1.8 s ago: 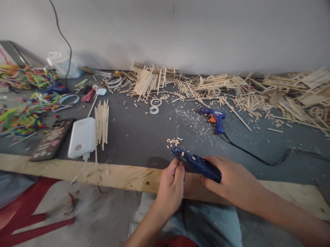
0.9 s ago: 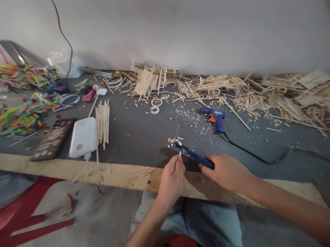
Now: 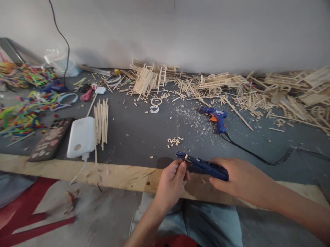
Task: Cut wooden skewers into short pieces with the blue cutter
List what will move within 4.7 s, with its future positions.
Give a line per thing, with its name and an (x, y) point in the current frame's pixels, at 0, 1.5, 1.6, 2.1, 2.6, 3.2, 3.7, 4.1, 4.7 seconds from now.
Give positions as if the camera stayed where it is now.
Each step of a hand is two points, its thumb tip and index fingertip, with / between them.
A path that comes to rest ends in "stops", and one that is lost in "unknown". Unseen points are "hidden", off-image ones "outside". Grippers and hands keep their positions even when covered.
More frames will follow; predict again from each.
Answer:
blue cutter: (202, 166) (207, 149) (207, 148) (206, 149) (211, 147) (212, 143) (213, 144) (212, 143) (229, 146)
short wooden skewer: (185, 158) (161, 152) (151, 148) (144, 132) (146, 108) (162, 127) (165, 136) stops
left hand: (187, 161)/(187, 173) (165, 160)/(164, 155) (156, 157)/(155, 151) (146, 136)/(146, 138) (148, 114)/(148, 114) (164, 127)/(165, 127) (167, 135)/(169, 137) stops
right hand: (212, 176)/(211, 174) (211, 158)/(216, 167) (211, 158)/(216, 167) (211, 158)/(215, 165) (213, 158)/(214, 162) (214, 156)/(220, 165) (214, 157)/(220, 164) (215, 156)/(220, 164) (223, 157)/(224, 163)

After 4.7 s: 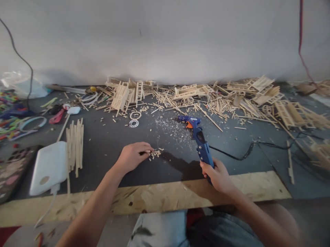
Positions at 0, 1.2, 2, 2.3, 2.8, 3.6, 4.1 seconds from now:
blue cutter: (204, 151) hidden hidden (216, 157) (203, 170) (178, 169) (172, 165)
short wooden skewer: (147, 152) (146, 155) (142, 148) (133, 144) (160, 167) (162, 168) (159, 165)
left hand: (148, 151)/(152, 152) (146, 152)/(148, 154) (144, 146)/(147, 147) (134, 143)/(137, 147) (162, 173)/(168, 167) (164, 172)/(168, 178) (163, 166)/(164, 174)

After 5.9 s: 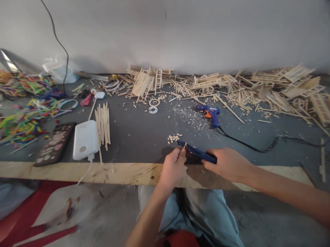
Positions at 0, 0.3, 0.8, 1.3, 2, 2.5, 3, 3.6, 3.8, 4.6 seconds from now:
blue cutter: (197, 152) (197, 151) (197, 148) (201, 144) (202, 145) (203, 144) (202, 143) stops
short wooden skewer: (184, 148) (184, 147) (183, 146) (168, 139) hidden hidden hidden hidden hidden hidden
short wooden skewer: hidden hidden hidden hidden hidden hidden (119, 96) (140, 108) (157, 122) (166, 133)
right hand: (204, 161)/(211, 165) (204, 160)/(211, 166) (203, 157)/(213, 164) (206, 152)/(213, 159) stops

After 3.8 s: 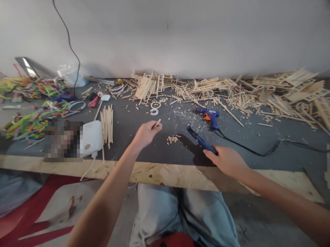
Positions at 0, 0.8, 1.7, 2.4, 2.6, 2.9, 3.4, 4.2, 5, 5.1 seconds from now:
blue cutter: (202, 141) (201, 142) (201, 144) (201, 146) (194, 152) (191, 154) (187, 151) (196, 151) (194, 157) (195, 157)
short wooden skewer: (157, 123) (165, 134) (168, 137) (169, 138) (175, 145) (177, 147) (175, 147) (178, 147) (180, 150) (180, 150)
left hand: (161, 127)/(161, 127) (167, 135)/(167, 139) (169, 142)/(172, 137) (169, 142)/(174, 143) (174, 148)/(180, 152) (178, 150)/(183, 161) (178, 147)/(179, 157) (178, 148)/(183, 153) (179, 153)/(178, 163) (179, 153)/(179, 163)
right hand: (205, 150)/(212, 160) (204, 152)/(213, 161) (204, 152)/(213, 162) (203, 156)/(209, 165) (198, 163)/(201, 164) (199, 165)/(197, 160) (194, 159)/(202, 164) (199, 160)/(204, 166) (201, 166)/(200, 164) (201, 166)/(202, 165)

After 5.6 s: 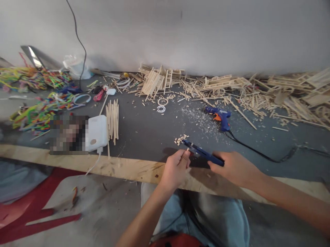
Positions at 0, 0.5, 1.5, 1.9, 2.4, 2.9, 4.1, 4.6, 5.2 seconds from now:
blue cutter: (203, 153) (209, 151) (227, 144) (222, 142) (224, 138) (218, 146) (211, 159) (206, 158) (204, 157)
short wooden skewer: (187, 149) (173, 138) (161, 117) (153, 120) (178, 146) (180, 144) (193, 149) (191, 155) (190, 153)
left hand: (189, 150)/(190, 162) (176, 140)/(177, 144) (165, 120)/(164, 122) (160, 124)/(157, 122) (182, 147)/(183, 146) (179, 145)/(183, 149) (192, 155)/(195, 164) stops
right hand: (210, 162)/(218, 169) (215, 159)/(218, 152) (228, 153)/(226, 145) (227, 153)/(224, 144) (227, 150)/(225, 144) (221, 158)/(217, 149) (218, 170)/(211, 156) (215, 168)/(211, 164) (211, 169)/(208, 164)

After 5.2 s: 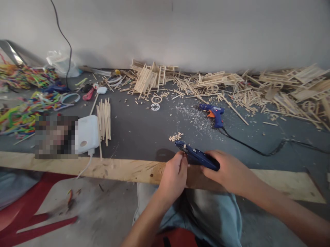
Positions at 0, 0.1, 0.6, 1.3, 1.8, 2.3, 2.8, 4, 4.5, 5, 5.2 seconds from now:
blue cutter: (198, 155) (196, 155) (195, 149) (202, 156) (201, 157) (197, 154) (198, 153) (212, 143) stops
left hand: (185, 155)/(188, 164) (185, 154)/(188, 163) (183, 149)/(187, 155) (186, 153)/(187, 161) (186, 154)/(187, 162) (184, 150)/(186, 160) (185, 149)/(187, 158) (148, 107)/(145, 109) (146, 97)/(145, 98) stops
right hand: (205, 166)/(201, 162) (204, 164)/(203, 164) (201, 158)/(208, 166) (207, 166)/(206, 164) (206, 167)/(204, 163) (203, 164)/(210, 171) (203, 161)/(211, 169) (213, 150)/(222, 161) (215, 150)/(225, 161) stops

